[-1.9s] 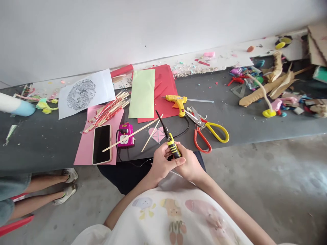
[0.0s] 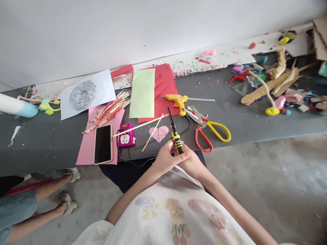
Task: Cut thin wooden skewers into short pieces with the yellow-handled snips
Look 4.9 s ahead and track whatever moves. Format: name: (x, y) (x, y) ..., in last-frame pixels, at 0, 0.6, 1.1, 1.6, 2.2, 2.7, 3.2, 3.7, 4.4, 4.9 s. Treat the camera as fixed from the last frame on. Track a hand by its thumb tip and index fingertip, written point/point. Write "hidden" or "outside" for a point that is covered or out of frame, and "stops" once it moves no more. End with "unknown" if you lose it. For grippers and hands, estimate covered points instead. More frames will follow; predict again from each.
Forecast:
yellow-and-black handled snips: (176, 135) (174, 135) (172, 135) (173, 137) (184, 147) (181, 159) stops
long thin wooden skewer: (141, 126) (137, 126) (136, 125) (137, 126) (150, 141) (150, 152) stops
left hand: (190, 156)/(184, 142) (191, 158)/(183, 139) (187, 152)/(180, 142) (187, 153)/(181, 142) (164, 138)/(160, 139) (171, 144)/(167, 147) stops
right hand: (173, 156)/(173, 151) (173, 155)/(172, 150) (173, 156)/(171, 151) (174, 156)/(172, 151) (190, 172)/(187, 165) (185, 181)/(182, 176) (185, 183)/(183, 177) (184, 180)/(184, 175) (184, 179)/(187, 176) (185, 178)/(186, 176)

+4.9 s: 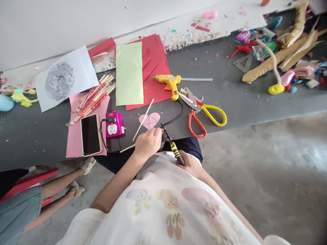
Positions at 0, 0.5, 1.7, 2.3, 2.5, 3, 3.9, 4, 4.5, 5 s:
yellow-and-black handled snips: (172, 144) hidden (175, 143) (174, 136) (173, 132) (168, 112) (165, 114) (165, 114) (162, 116) (177, 115)
long thin wooden skewer: (141, 142) (141, 138) (142, 137) (137, 133) (137, 130) (136, 107) (134, 104) (133, 104) (133, 108) (133, 108)
left hand: (160, 134)/(158, 136) (160, 133)/(158, 135) (159, 131)/(159, 133) (153, 127)/(157, 129) (152, 123)/(155, 122) (169, 125)/(170, 129) (166, 120)/(170, 123) (167, 120)/(170, 124) (166, 122)/(169, 125) (181, 121)/(181, 124)

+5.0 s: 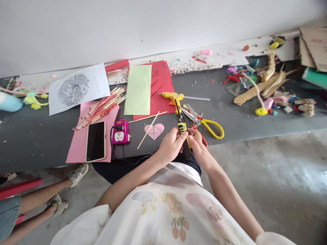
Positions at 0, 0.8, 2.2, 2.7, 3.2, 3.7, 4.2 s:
yellow-and-black handled snips: (182, 127) (187, 129) (183, 134) stops
long thin wooden skewer: (147, 117) (149, 118) (153, 127) (153, 128) stops
left hand: (187, 132)/(185, 135) (161, 120)/(159, 121) (162, 123)/(162, 123) (163, 122)/(161, 124) (162, 123)/(161, 124) (162, 124)/(161, 125) (160, 125)/(161, 126)
right hand: (189, 135)/(185, 133) (189, 149)/(187, 146) (190, 163)/(192, 157) (190, 164)/(189, 156) (189, 163)/(190, 155) (187, 161)/(192, 152) (186, 159)/(193, 152)

